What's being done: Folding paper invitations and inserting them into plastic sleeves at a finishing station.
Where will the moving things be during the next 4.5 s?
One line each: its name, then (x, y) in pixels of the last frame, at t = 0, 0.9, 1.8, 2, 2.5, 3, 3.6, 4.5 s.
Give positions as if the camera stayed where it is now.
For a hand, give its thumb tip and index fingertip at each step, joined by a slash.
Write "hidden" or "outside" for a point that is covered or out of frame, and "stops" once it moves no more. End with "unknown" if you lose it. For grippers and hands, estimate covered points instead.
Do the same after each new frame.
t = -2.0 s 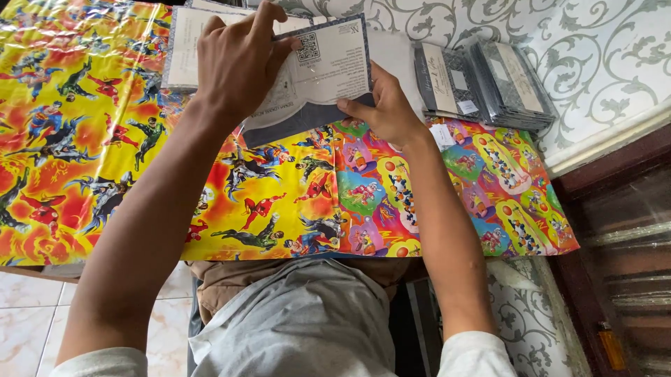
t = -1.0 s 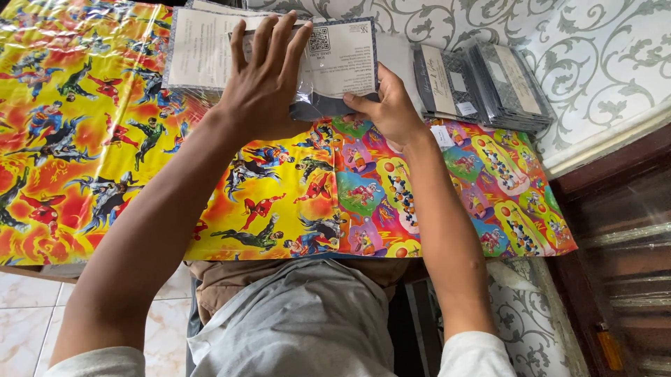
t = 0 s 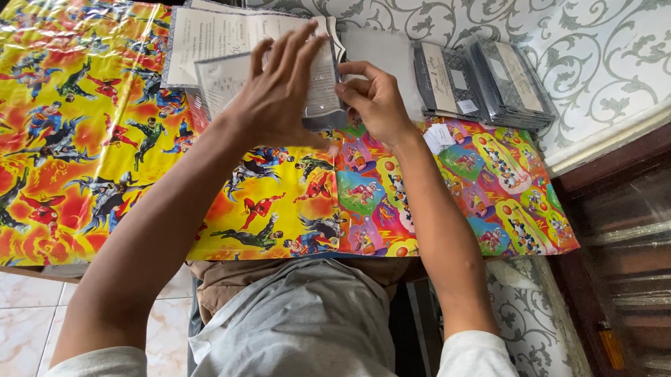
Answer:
folded invitation in clear plastic sleeve: (268, 92) (271, 83) (281, 99) (278, 93) (275, 92) (273, 93) stops
left hand: (340, 153)/(321, 34) (302, 59)/(288, 35) (305, 64)/(290, 52) (294, 57)/(279, 53) (288, 55)/(271, 53) stops
right hand: (337, 87)/(336, 74) (340, 81)/(340, 65) (340, 95)/(334, 79) (347, 92)/(345, 89) (343, 95)/(341, 101) (350, 80)/(342, 87) (341, 91)/(335, 87) (339, 96)/(337, 82)

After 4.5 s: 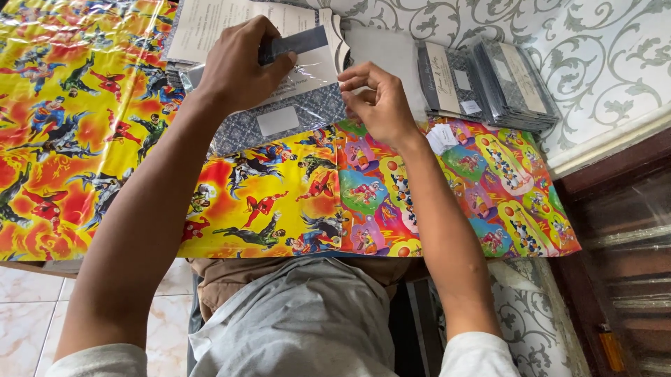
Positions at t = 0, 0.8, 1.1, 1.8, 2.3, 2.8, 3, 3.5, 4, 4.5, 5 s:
folded invitation in clear plastic sleeve: (273, 94) (265, 110) (257, 120) (257, 120) (258, 119) (261, 117) (265, 117) (268, 118) (272, 116) (282, 111) (296, 99)
small white name label: hidden hidden hidden (440, 140) (441, 139) (404, 80) (356, 90) (344, 82) (328, 93) (333, 80) (326, 89)
left hand: (293, 58)/(275, 47) (297, 65)/(276, 54) (291, 72)/(277, 62) (291, 71)/(276, 63) (291, 72)/(277, 63) (293, 69)/(280, 63) (287, 70)/(283, 62) (288, 69)/(288, 62) (291, 66)/(289, 62) (291, 58)/(288, 55) (291, 42)/(285, 48)
right hand: (343, 95)/(341, 80) (336, 102)/(324, 88) (374, 91)/(373, 82) (433, 131)/(451, 132) (431, 120)/(455, 120) (410, 87)/(416, 84) (364, 97)/(366, 79) (349, 87)/(357, 73) (334, 91)/(339, 70) (359, 77)/(362, 67) (365, 68)/(366, 37)

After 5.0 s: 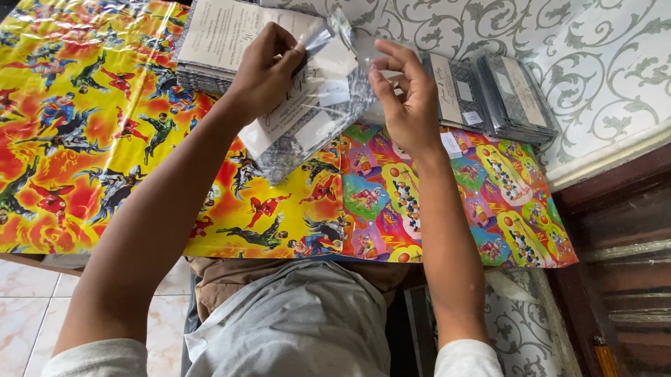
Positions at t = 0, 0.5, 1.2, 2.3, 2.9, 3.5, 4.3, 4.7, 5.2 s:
folded invitation in clear plastic sleeve: (304, 103) (338, 85) (296, 128) (301, 141) (304, 144) (306, 147) (318, 167) (310, 159) (297, 139)
small white name label: (333, 94) (317, 148) (270, 174) (289, 187) (293, 193) (295, 195) (301, 212) (293, 203) (280, 188)
left hand: (302, 47)/(295, 53) (319, 53)/(325, 44) (307, 63)/(304, 45) (286, 57)/(293, 64) (302, 63)/(289, 72) (304, 70)/(289, 62) (331, 91)/(317, 77) (318, 88)/(307, 64) (299, 62)/(284, 48)
right hand: (373, 75)/(375, 45) (391, 61)/(411, 40) (361, 88)/(359, 80) (362, 94)/(355, 85) (366, 92)/(353, 97) (367, 84)/(358, 78) (334, 106)/(340, 116) (341, 109)/(343, 109) (352, 100)/(355, 113)

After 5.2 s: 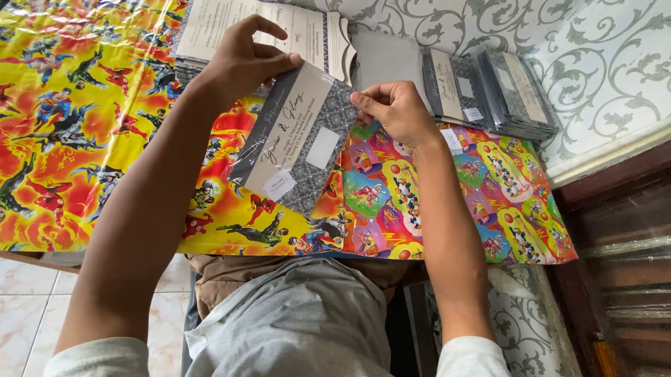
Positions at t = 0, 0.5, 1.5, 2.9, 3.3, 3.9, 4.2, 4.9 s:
folded invitation in clear plastic sleeve: (296, 136) (306, 88) (307, 53) (465, 81) (459, 82) (464, 86) stops
small white name label: (279, 185) (314, 145) (319, 105) (464, 104) hidden hidden hidden (465, 112)
cream invitation sheet with blue border: (266, 34) (266, 34) (266, 34) (266, 34) (266, 34) (266, 34) (264, 31) (286, 51)
left hand: (298, 57)/(282, 44) (268, 24)/(247, 12) (256, 13)/(239, 5) (240, 16)/(228, 8) (239, 17)/(228, 11) (268, 61)/(255, 40) (281, 83)/(268, 57) (306, 100)/(291, 69)
right hand: (352, 96)/(354, 110) (344, 110)/(343, 106) (353, 98)/(353, 68) (488, 115)/(502, 97) (461, 104)/(470, 91) (453, 89)/(444, 116) (462, 88)/(456, 87) (369, 90)/(370, 88)

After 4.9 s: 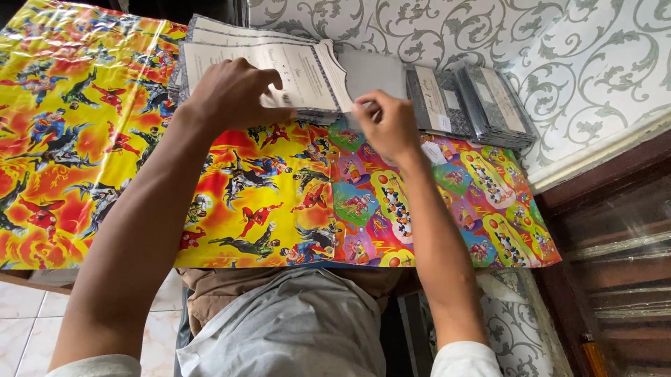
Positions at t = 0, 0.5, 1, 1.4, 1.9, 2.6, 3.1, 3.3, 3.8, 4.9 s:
cream invitation sheet with blue border: (270, 73) (290, 95) (308, 94) (296, 74) (303, 69) (320, 49) (314, 57) (314, 63) (309, 69) (309, 151)
left hand: (294, 115)/(280, 86) (333, 130)/(312, 111) (267, 73)/(265, 64) (253, 64)/(250, 54) (257, 59)/(261, 50) (226, 16)/(266, 40) (266, 78)/(269, 66) (271, 89)/(266, 87) (265, 97)/(273, 76) (279, 148)/(257, 101)
right hand: (354, 105)/(356, 103) (331, 104)/(336, 96) (357, 92)/(352, 85) (356, 114)/(351, 82) (344, 117)/(350, 85) (360, 91)/(365, 108) (363, 93)/(370, 101) (366, 94)/(377, 103) (356, 102)/(372, 83) (343, 149)/(356, 121)

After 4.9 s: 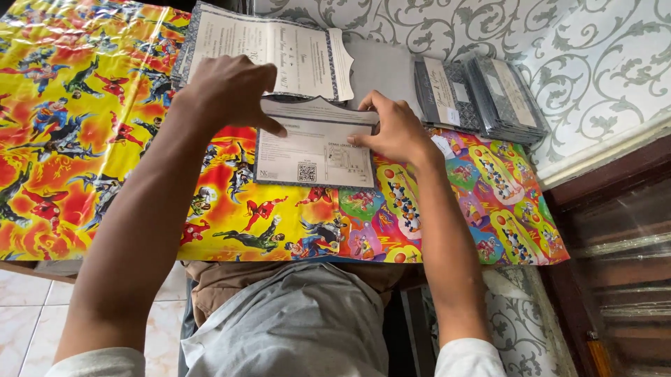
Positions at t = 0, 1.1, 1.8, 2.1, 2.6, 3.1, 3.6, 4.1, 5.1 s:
left hand: (283, 141)/(261, 91) (276, 182)/(281, 147) (254, 183)/(267, 150) (251, 183)/(267, 150) (252, 184)/(271, 151) (250, 186)/(271, 150) (250, 185)/(269, 153) (259, 187)/(268, 156) (257, 186)/(270, 154)
right hand: (349, 142)/(363, 113) (294, 179)/(303, 175) (274, 181)/(290, 175) (265, 179)/(289, 175) (261, 181)/(288, 179) (265, 182)/(285, 178) (265, 182)/(283, 179) (271, 181)/(281, 178) (280, 178)/(288, 176)

